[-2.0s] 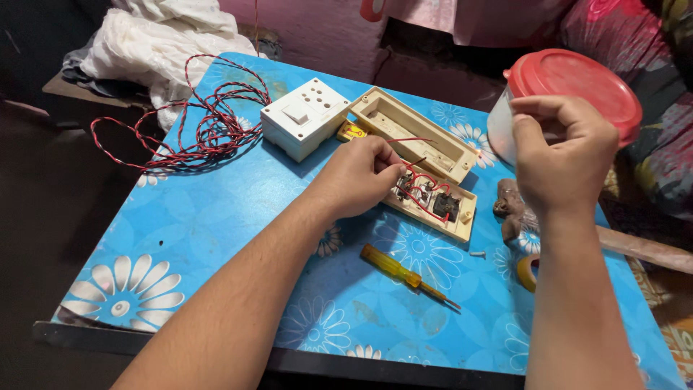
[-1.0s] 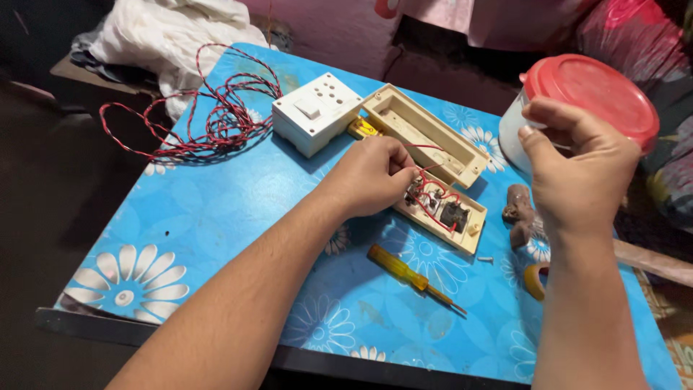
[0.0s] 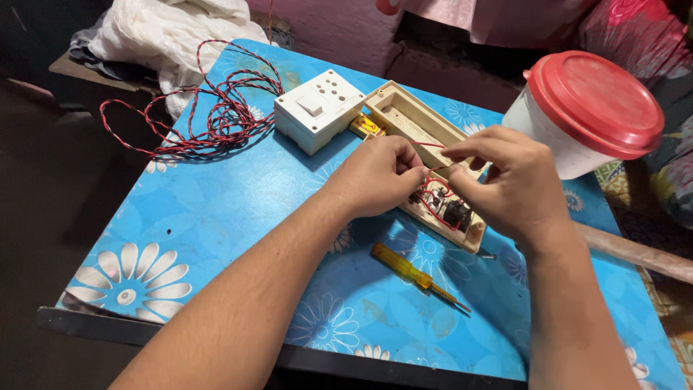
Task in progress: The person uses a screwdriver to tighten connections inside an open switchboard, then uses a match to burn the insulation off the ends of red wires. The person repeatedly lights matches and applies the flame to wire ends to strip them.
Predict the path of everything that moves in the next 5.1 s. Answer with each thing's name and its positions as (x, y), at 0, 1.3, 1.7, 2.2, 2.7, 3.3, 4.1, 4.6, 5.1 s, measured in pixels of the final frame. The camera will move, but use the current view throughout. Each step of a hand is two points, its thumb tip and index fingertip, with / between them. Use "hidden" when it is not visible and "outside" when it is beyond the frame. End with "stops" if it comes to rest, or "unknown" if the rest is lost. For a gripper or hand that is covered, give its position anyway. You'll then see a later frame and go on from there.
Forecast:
beige switchboard panel with red wiring: (442, 209) (443, 221) (433, 227) (436, 229) (438, 228) (436, 229) (433, 227) stops
left hand: (421, 172)/(415, 176) (428, 172)/(424, 176) (424, 166)/(419, 169) (421, 168)/(415, 173) (424, 168)/(425, 169) (424, 170)/(433, 161) (428, 151)/(430, 147) (420, 141)/(417, 143) (424, 149)/(420, 149)
right hand: (455, 166)/(449, 153) (443, 173)/(442, 165) (444, 159)/(458, 165) (532, 126)/(514, 151) (463, 162)/(455, 138) (446, 163)/(444, 147) (440, 164)/(450, 118) (442, 152)/(447, 127) (452, 136)/(445, 142)

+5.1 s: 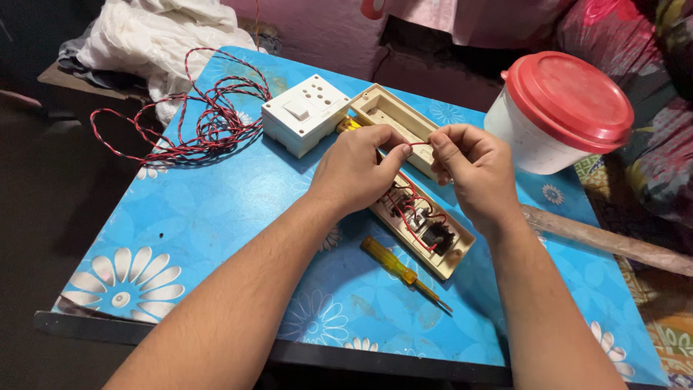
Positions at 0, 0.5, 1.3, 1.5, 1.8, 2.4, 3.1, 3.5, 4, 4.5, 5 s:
left hand: (407, 149)/(403, 149) (408, 147)/(400, 149) (393, 132)/(386, 128) (394, 159)/(387, 158) (394, 169)/(389, 171) (398, 172)/(394, 174) (398, 174)/(394, 177) (399, 174)/(393, 178) (398, 168)/(389, 177) (398, 171)/(390, 177) (398, 177)/(394, 178)
right hand: (434, 136)/(427, 141) (459, 138)/(446, 133) (408, 158)/(416, 155) (408, 156)/(416, 156) (409, 162)/(417, 157) (506, 168)/(500, 141) (533, 138)/(517, 126) (536, 113)/(520, 112) (423, 174)/(413, 156) (414, 167)/(417, 159) (413, 161)/(422, 169)

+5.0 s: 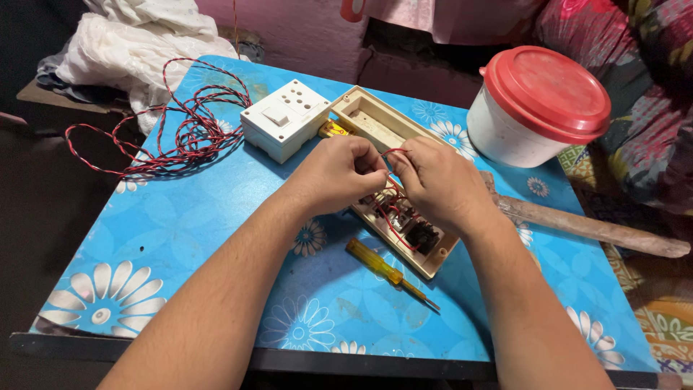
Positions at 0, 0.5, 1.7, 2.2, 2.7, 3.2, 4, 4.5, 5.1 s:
left hand: (381, 178)/(377, 179) (380, 169)/(377, 173) (381, 169)/(381, 173) (385, 169)/(380, 172) (381, 175)/(378, 174) (379, 166)/(378, 173) stops
right hand: (394, 161)/(404, 168) (406, 172)/(393, 151) (406, 171)/(400, 157) (401, 177)/(407, 170) (403, 170)/(398, 177) (395, 169)/(393, 167) (391, 169)/(393, 169) (398, 165)/(396, 160) (400, 169)/(398, 159)

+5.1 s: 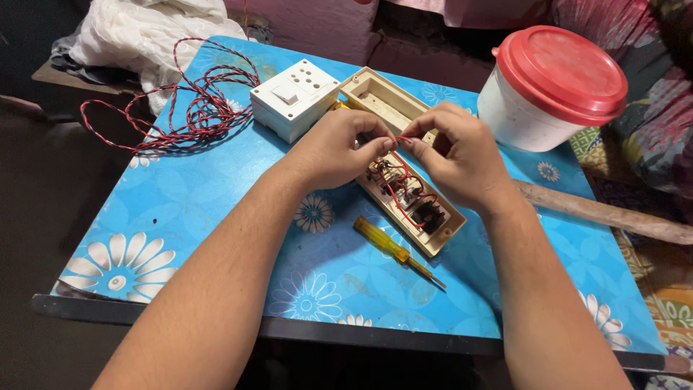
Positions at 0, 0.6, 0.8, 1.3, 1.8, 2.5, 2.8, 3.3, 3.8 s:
beige switchboard panel with red wiring: (410, 199) (411, 202) (411, 200) (398, 189) (392, 184) (400, 182) (401, 181) (404, 183) (417, 185)
red and black twisted cable: (191, 109) (191, 109) (191, 109) (191, 109) (191, 109) (172, 107) (173, 107) (269, 52) (324, 97)
left hand: (391, 146)/(389, 146) (388, 150)/(387, 146) (391, 146)/(393, 142) (329, 84)/(335, 71) (326, 84)/(329, 72) (251, 105)/(230, 89) (236, 115)/(232, 105) (298, 44)/(302, 19) (379, 140)/(383, 140)
right hand: (409, 146)/(408, 136) (414, 143)/(408, 147) (416, 132)/(413, 122) (405, 160)/(412, 125) (374, 208)/(396, 150) (370, 178)/(396, 107) (375, 168)/(400, 107) (383, 155)/(410, 102) (431, 107)/(412, 112)

